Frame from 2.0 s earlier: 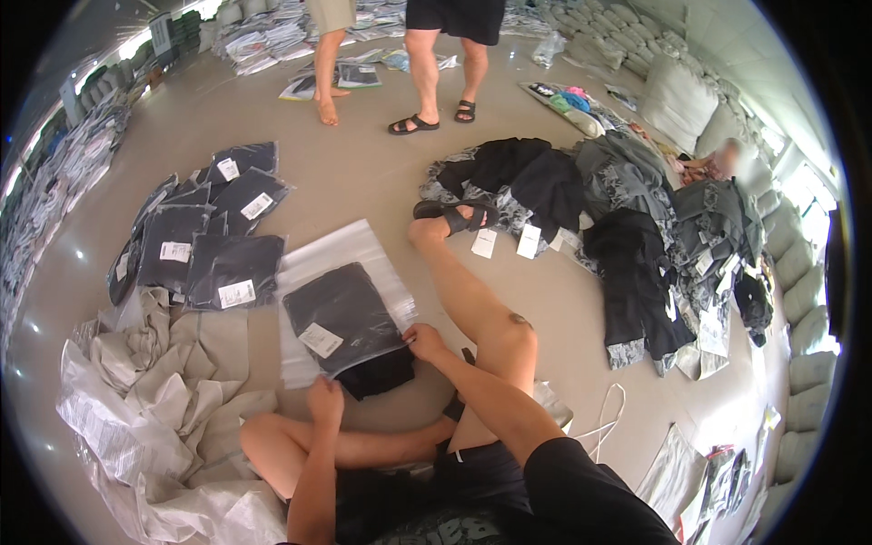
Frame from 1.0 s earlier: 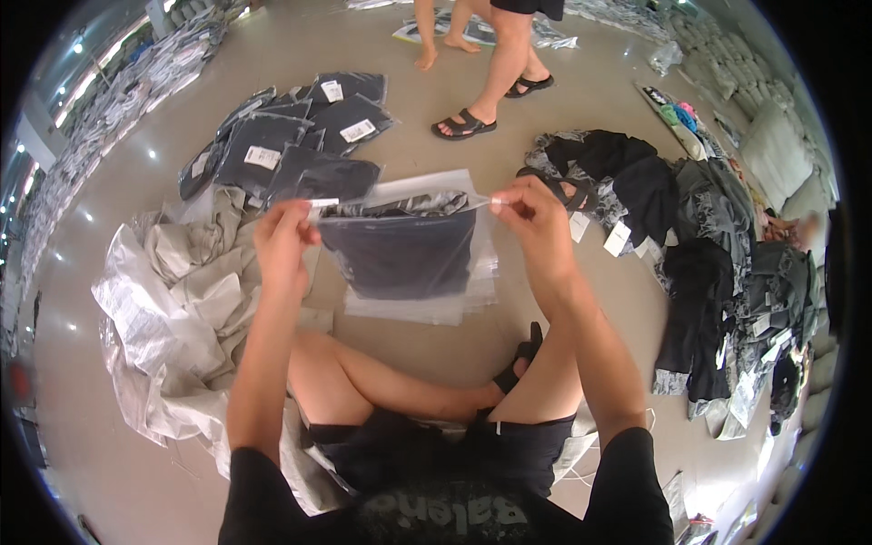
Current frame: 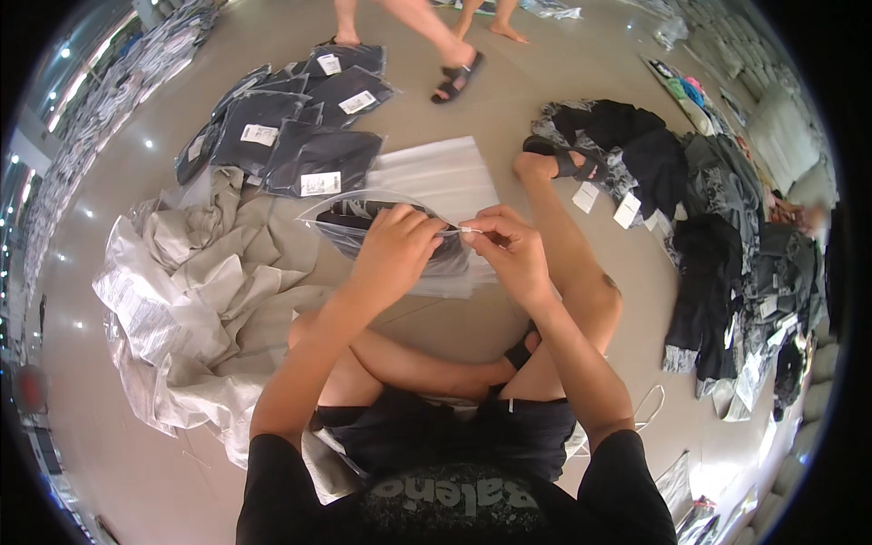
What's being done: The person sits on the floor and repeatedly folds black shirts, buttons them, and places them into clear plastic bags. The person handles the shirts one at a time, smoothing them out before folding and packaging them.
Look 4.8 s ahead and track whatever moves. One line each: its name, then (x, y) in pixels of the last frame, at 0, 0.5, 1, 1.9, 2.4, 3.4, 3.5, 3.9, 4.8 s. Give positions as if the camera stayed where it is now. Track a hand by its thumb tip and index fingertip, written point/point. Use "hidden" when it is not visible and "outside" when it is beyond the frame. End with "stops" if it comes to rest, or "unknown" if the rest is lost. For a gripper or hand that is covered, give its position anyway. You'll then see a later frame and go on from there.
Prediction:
folded black shirt: (388, 236) (385, 234) (394, 246) (427, 207) (446, 261) (263, 100) (303, 120) stops
clear plastic bag with label: (386, 236) (382, 234) (394, 245) (427, 204) (446, 264) (263, 100) (303, 120) stops
black button shirt with patterned cuffs: (654, 168) (654, 168) (654, 168) (654, 168) (654, 168) (654, 168) (654, 168) (671, 174) (467, 208)
left hand: (439, 242)/(443, 225) (462, 236)/(463, 228) (443, 231)/(438, 226) (363, 199)/(362, 191) (407, 248)/(389, 257) (235, 155)/(238, 155) (292, 201)/(293, 196) (322, 276)/(323, 274) (389, 226)/(431, 231)
right hand: (470, 235)/(466, 225) (480, 235)/(476, 230) (485, 231)/(482, 228) (535, 198)/(525, 193) (426, 259)/(445, 220) (601, 195)/(598, 194) (611, 204)/(612, 201) (626, 176)/(626, 179) (454, 410)/(456, 418)

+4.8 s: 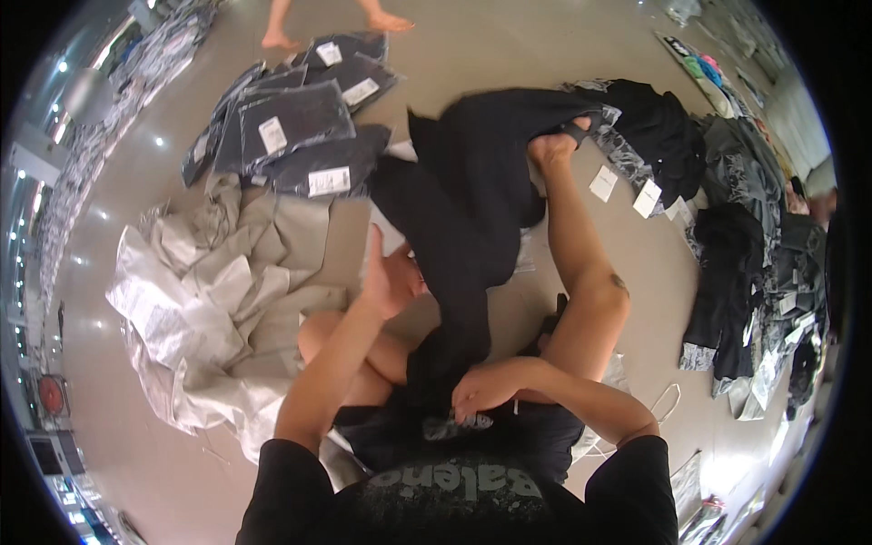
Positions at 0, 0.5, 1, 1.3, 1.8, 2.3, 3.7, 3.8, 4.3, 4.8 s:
black button shirt with patterned cuffs: (461, 211) (473, 235) (490, 228) (472, 261) (299, 96) (373, 320) (378, 325) (376, 327) (354, 331) (363, 330)
left hand: (387, 228)/(431, 230) (438, 308)/(440, 302) (456, 301)/(453, 294) (415, 308)/(416, 290) (198, 188)/(196, 160) (312, 389)/(300, 389) (389, 377)/(388, 371) (387, 376)/(385, 369) (391, 378)/(386, 373) (394, 386)/(389, 381)
right hand: (456, 414)/(459, 420) (453, 295)/(457, 286) (461, 256)/(443, 234) (475, 196)/(460, 184) (564, 95)/(541, 81) (473, 358)/(470, 356) (434, 392)/(452, 381) (434, 382)/(446, 373) (414, 360)/(414, 342) (419, 379)/(416, 357)

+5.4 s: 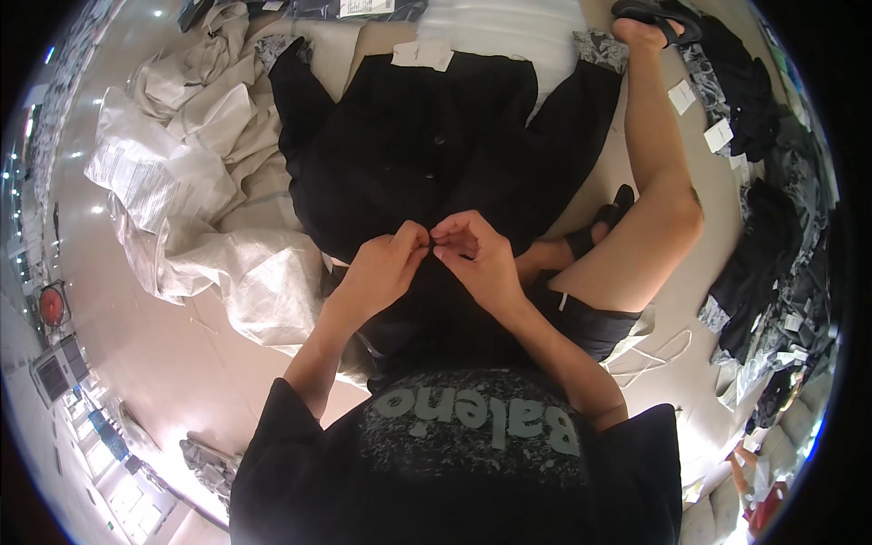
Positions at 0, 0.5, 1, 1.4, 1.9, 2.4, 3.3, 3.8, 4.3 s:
black button shirt with patterned cuffs: (433, 157) (436, 155) (434, 158) (438, 157) (445, 142) (441, 138) stops
left hand: (422, 251)/(419, 242) (427, 251)/(421, 240) (427, 241)/(418, 234) (416, 240)/(417, 230) (406, 237)/(403, 234) (413, 232)/(412, 225) (414, 233)/(405, 224) (410, 234)/(402, 223) (412, 239)/(403, 230)
right hand: (439, 249)/(442, 229) (429, 248)/(435, 235) (437, 250)/(440, 235) (427, 245)/(432, 233) (429, 239)/(425, 229) (435, 235)/(431, 224) (422, 241)/(431, 223) (419, 236)/(422, 227) (424, 236)/(428, 233)

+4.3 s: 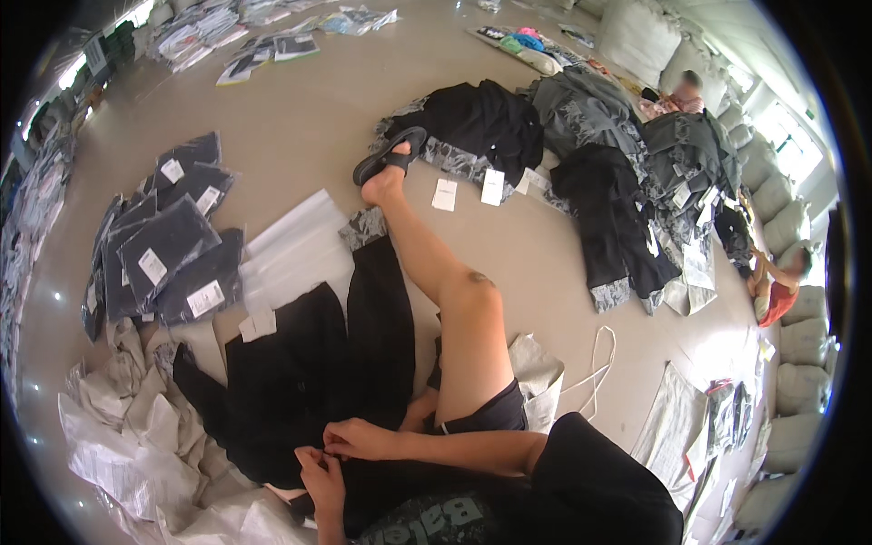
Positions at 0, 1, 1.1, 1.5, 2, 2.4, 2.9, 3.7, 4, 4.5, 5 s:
black button shirt with patterned cuffs: (297, 381) (302, 395) (303, 396) (311, 395) (308, 391) (309, 393) (309, 392) (304, 394) (304, 390) (302, 387) (307, 379)
left hand: (327, 455)/(317, 453) (316, 426)/(312, 427) (304, 406)/(300, 406) (311, 412)/(308, 413) (300, 398)/(294, 399) (314, 410)/(308, 406) (317, 410)/(311, 407) (313, 405)/(305, 402) (312, 407)/(306, 405) (315, 412)/(309, 409) (314, 415)/(308, 412)
right hand: (329, 449)/(332, 446) (320, 405)/(324, 402) (316, 397)/(320, 391) (342, 415)/(352, 411) (339, 377)/(334, 378) (334, 406)/(334, 391) (335, 410)/(338, 402) (322, 401)/(318, 396) (321, 400)/(317, 398) (320, 408)/(317, 403) (320, 408)/(316, 405)

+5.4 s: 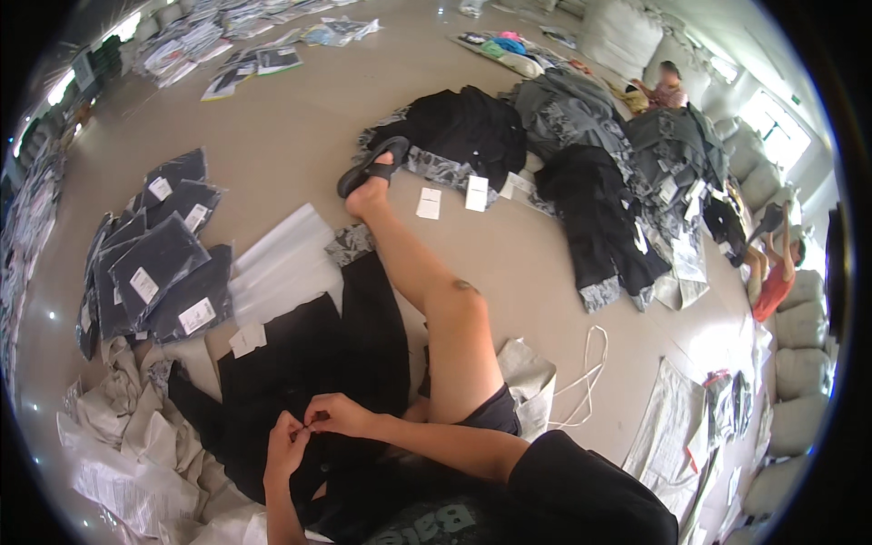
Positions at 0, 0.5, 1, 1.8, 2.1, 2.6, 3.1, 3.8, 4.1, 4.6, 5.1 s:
black button shirt with patterned cuffs: (300, 388) (298, 380) (310, 373) (296, 402) (298, 400) (298, 402) (298, 411) (289, 383) (251, 383) (172, 348) (184, 313)
left hand: (306, 429)/(297, 429) (301, 428)/(297, 422) (296, 428)/(294, 420) (314, 431)/(309, 427) (310, 427)/(303, 421) (305, 418)/(297, 419) (325, 498)/(312, 491) (259, 436)/(240, 420) (200, 419)/(188, 413) (68, 334)/(66, 329) (75, 343)/(68, 346)
right hand: (313, 428)/(311, 423) (310, 433)/(312, 429) (309, 431)/(307, 422) (312, 425)/(314, 423) (315, 425)/(309, 416) (314, 414)/(306, 409) (389, 461)/(383, 454) (330, 361)/(331, 346) (289, 316)/(300, 310) (195, 168)/(209, 157) (235, 168)/(256, 158)

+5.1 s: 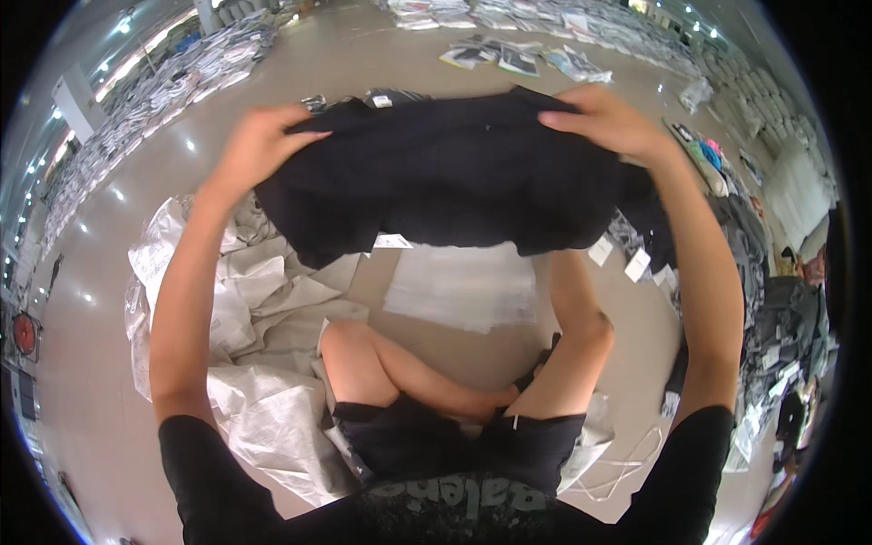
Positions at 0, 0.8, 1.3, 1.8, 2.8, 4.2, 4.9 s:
black button shirt with patterned cuffs: (443, 170) (456, 123) (486, 162) (480, 208) (475, 250) (480, 290) (467, 302)
left hand: (314, 125)/(294, 126) (343, 42)/(353, 54) (493, 99)/(396, 47) (492, 75)/(446, 44) (453, 321)/(448, 325) (464, 275)/(468, 264) (435, 312)/(416, 315)
right hand: (544, 112)/(551, 116) (555, 51)/(541, 52) (537, 36)/(483, 9) (505, 214)/(476, 216) (487, 287)/(496, 267) (527, 299)/(513, 294) (502, 289)/(513, 270)

